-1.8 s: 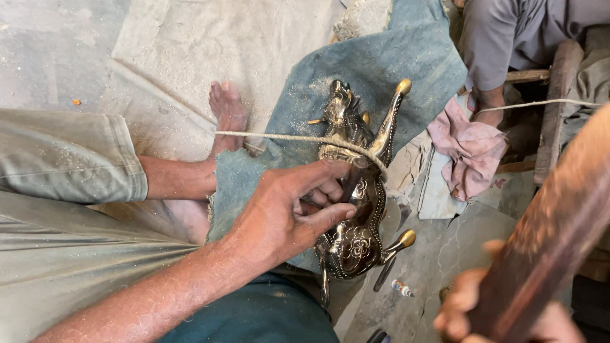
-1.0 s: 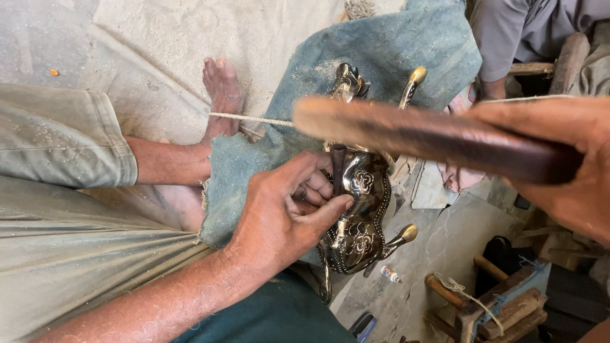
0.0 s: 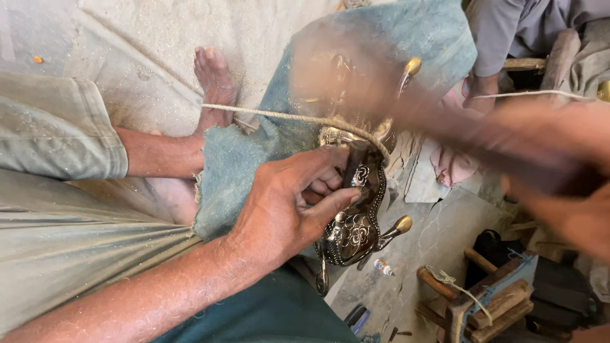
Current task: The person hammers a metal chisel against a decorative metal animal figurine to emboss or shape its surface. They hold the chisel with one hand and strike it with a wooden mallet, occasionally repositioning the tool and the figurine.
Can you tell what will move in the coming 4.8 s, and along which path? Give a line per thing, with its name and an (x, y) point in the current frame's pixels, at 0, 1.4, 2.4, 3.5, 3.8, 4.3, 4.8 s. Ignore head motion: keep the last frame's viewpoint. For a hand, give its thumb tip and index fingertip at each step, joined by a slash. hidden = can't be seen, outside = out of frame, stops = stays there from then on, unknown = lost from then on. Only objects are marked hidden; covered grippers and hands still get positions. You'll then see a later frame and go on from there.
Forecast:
metal chisel: (353, 167) (381, 234) (368, 200) (333, 174) (371, 206) (381, 213) (368, 254)
wooden mallet stick: (448, 119) (529, 302) (570, 222) (465, 138) (577, 244) (566, 253) (498, 301)
left hand: (352, 200)/(345, 157) (349, 245)/(396, 230) (351, 226)/(378, 180) (341, 202)/(342, 158) (365, 236)/(399, 187) (364, 245)/(403, 204) (344, 264)/(400, 253)
right hand: (481, 177)/(475, 114) (446, 313)/(459, 306) (497, 261)/(511, 262) (492, 187)/(501, 166) (526, 229)/(566, 218) (485, 297)/(508, 280) (451, 328)/(476, 312)

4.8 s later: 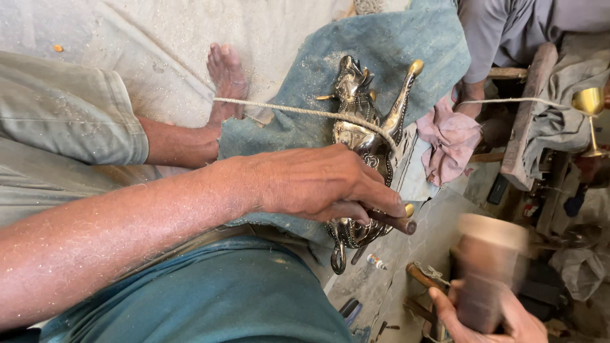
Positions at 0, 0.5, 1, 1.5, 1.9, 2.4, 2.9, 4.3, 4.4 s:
metal chisel: (389, 219) (307, 66) (399, 126) (445, 123) (455, 118) (462, 140) (476, 131) (492, 122) (484, 115)
wooden mallet stick: (486, 274) (393, 257) (384, 232) (446, 195) (504, 139) (493, 125) (516, 197) (586, 121) (559, 105)
left hand: (368, 229)/(415, 217) (318, 99)/(319, 67) (391, 151)/(405, 120) (429, 138)/(447, 118) (437, 138)/(463, 104) (438, 142)/(472, 127) (458, 150)/(488, 117) (471, 148)/(495, 106) (463, 146)/(485, 106)
right hand: (446, 299)/(467, 285) (373, 245)/(379, 237) (370, 226)/(372, 214) (402, 227)/(415, 206) (462, 191)/(478, 176) (460, 179)/(476, 162) (485, 197)/(509, 166) (521, 161)/(543, 138) (511, 168)/(536, 152)

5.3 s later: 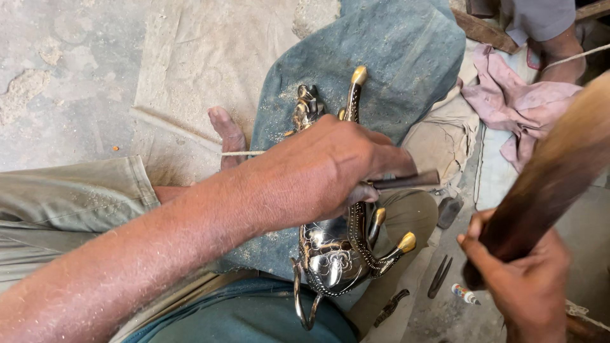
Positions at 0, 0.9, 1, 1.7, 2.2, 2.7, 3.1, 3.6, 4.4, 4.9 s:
metal chisel: (402, 182) (377, 212) (382, 183) (383, 172) (370, 152) (359, 148) (333, 146) (320, 151) (378, 161) (398, 201)
wooden mallet stick: (545, 181) (493, 256) (538, 258) (560, 172) (478, 122) (431, 105) (512, 47) (461, 85) (571, 156) (528, 249)
left hand: (377, 201)/(414, 168) (361, 212)/(406, 211) (353, 190)/(399, 162) (362, 197)/(395, 152) (351, 187)/(369, 133) (348, 182)/(355, 132) (337, 184)/(326, 144) (332, 182)/(318, 149) (363, 193)/(383, 147) (372, 203)/(414, 186)
right hand: (462, 240)/(479, 222) (454, 272)/(472, 268) (437, 266)/(458, 259) (487, 248)/(509, 214) (483, 201)/(491, 171) (492, 174)/(495, 144) (499, 138)/(498, 99) (535, 147)/(522, 76) (491, 233)/(505, 201) (447, 292)/(464, 275)

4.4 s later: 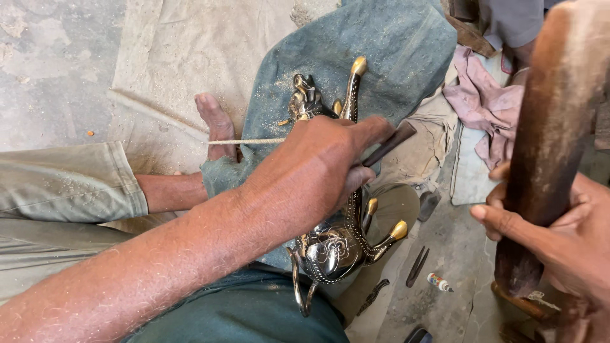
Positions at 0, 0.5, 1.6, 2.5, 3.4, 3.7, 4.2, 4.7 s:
metal chisel: (386, 147) (402, 184) (378, 162) (379, 169) (324, 146) (319, 146) (306, 182) (374, 190)
wooden mallet stick: (548, 148) (508, 231) (526, 261) (480, 184) (445, 127) (493, 76) (468, 151) (545, 255)
left hand: (370, 176)/(392, 133) (377, 187)/(417, 170) (358, 185)/(388, 154) (360, 194)/(395, 146) (322, 183)/(322, 138) (319, 185)/(316, 138) (314, 197)/(304, 162) (349, 212)/(388, 168)
right hand: (477, 217)/(489, 188) (436, 272)/(451, 256) (445, 297)/(478, 264) (476, 253)/(488, 216) (489, 183)/(462, 123) (543, 183)/(539, 145) (550, 220)/(562, 173) (455, 284)/(488, 248)

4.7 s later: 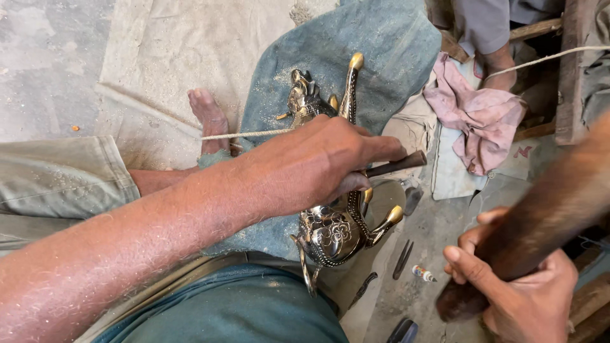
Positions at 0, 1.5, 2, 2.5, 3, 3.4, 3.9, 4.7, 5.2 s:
metal chisel: (393, 167) (382, 208) (365, 165) (335, 149) (376, 163) (386, 193) (346, 93) (345, 116) (336, 116)
wooden mallet stick: (534, 221) (436, 259) (458, 213) (493, 232) (532, 252) (508, 230) (417, 249) (494, 57) (421, 73)
left hand: (370, 188)/(406, 146) (360, 193)/(409, 200) (340, 184)/(375, 143) (325, 180)/(332, 136) (351, 192)/(382, 148) (347, 186)/(400, 176) (340, 143)/(356, 86) (356, 149)/(342, 111) (347, 145)/(330, 129)
right hand: (457, 254)/(485, 220) (394, 286)/(414, 276) (453, 255)/(484, 229) (498, 208)/(523, 191) (486, 250)/(524, 225) (436, 257)/(458, 240) (379, 258)/(391, 244) (468, 123)/(491, 93) (469, 91)/(447, 60)

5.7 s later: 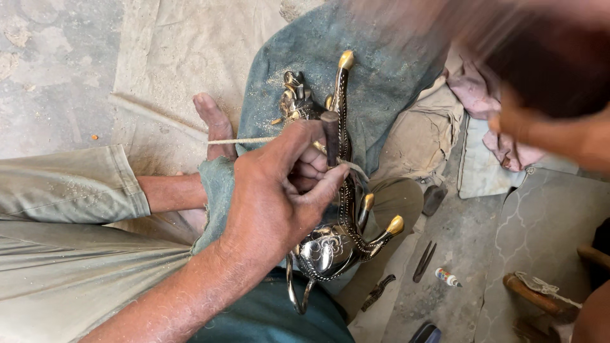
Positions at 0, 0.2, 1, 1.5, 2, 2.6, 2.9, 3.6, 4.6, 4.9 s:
metal chisel: (332, 142) (335, 134) (384, 167) (400, 207) (349, 155) (331, 153) (322, 161) (341, 183) (385, 227) (382, 255)
wooden mallet stick: (510, 48) (502, 43) (463, 182) (449, 246) (468, 248) (474, 115) (542, 92) (448, 169) (503, 265) (506, 324)
left hand: (342, 171)/(323, 148) (344, 170)/(330, 131) (358, 197)/(381, 152) (366, 193)/(418, 191) (348, 186)/(364, 137) (333, 190)/(326, 151) (331, 192)/(318, 155) (337, 208)/(338, 168) (346, 213)/(396, 210) (357, 223)/(386, 223)
right hand: (489, 114)/(480, 95) (480, 121)/(469, 62) (465, 238)/(481, 206) (417, 278)/(446, 255) (409, 277)/(436, 245) (508, 198)/(504, 156) (496, 188)/(499, 163) (485, 230)/(516, 196) (420, 291)/(436, 289) (404, 285)/(415, 287)

